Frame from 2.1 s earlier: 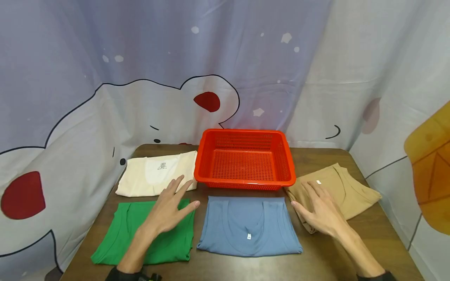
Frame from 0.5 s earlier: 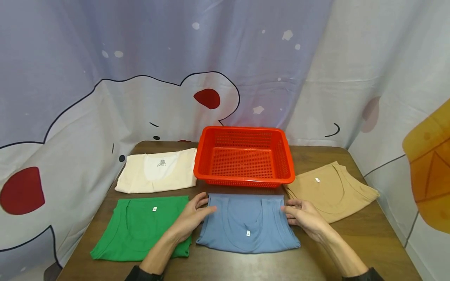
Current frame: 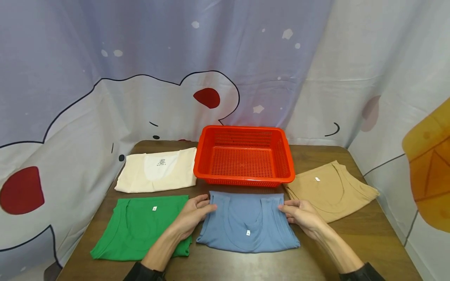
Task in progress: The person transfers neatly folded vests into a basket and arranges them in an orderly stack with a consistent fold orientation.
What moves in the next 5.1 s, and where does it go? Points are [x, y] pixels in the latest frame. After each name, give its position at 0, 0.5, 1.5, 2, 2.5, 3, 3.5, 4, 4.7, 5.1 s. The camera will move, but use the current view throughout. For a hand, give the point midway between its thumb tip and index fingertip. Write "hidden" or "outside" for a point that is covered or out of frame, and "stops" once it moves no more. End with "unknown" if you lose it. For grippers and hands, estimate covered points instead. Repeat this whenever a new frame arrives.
folded blue vest: [248, 222] [248, 222] [249, 223] [248, 224] [249, 221] [248, 211] [246, 197] [244, 182] [244, 159] [245, 152]
left hand: [211, 198] [217, 207] [214, 211] [212, 212] [210, 210] [210, 198] [207, 186] [204, 169] [207, 147] [209, 139]
right hand: [277, 203] [274, 208] [274, 211] [273, 211] [276, 205] [277, 196] [278, 184] [277, 170] [274, 148] [271, 139]

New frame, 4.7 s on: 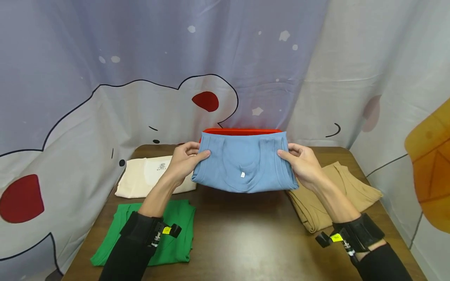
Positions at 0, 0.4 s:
right hand: [273, 150] [271, 141]

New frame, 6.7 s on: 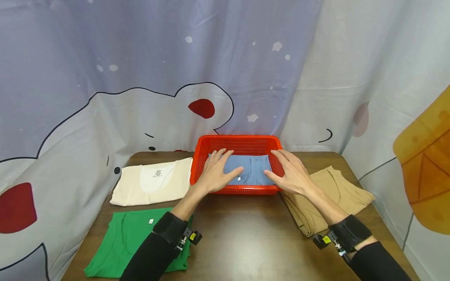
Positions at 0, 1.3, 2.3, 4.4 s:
left hand: [235, 160] [290, 181] [305, 204] [294, 202]
right hand: [265, 160] [310, 166] [336, 173] [334, 188]

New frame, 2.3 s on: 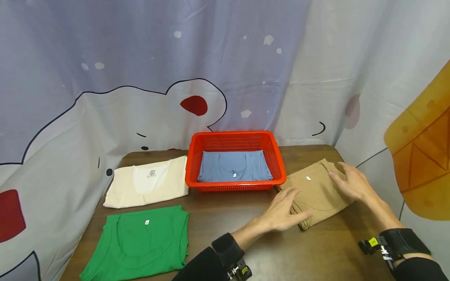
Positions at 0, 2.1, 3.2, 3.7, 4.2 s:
folded tan vest: [318, 193] [319, 198] [319, 200] [323, 203] [326, 207]
left hand: [301, 198] [289, 196] [289, 203] [293, 208] [298, 213]
right hand: [330, 166] [328, 181] [329, 181] [334, 181] [338, 184]

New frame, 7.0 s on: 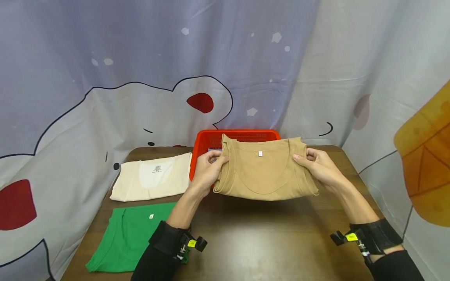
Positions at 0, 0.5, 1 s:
folded tan vest: [264, 169] [252, 157] hidden
left hand: [227, 156] [214, 145] unknown
right hand: [290, 157] [281, 147] unknown

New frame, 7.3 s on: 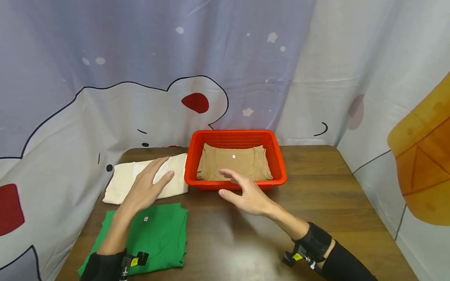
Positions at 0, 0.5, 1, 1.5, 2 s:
left hand: [170, 164] [145, 182] [125, 199] [114, 209] [106, 213]
right hand: [217, 180] [195, 201] [188, 213] [185, 218] [181, 220]

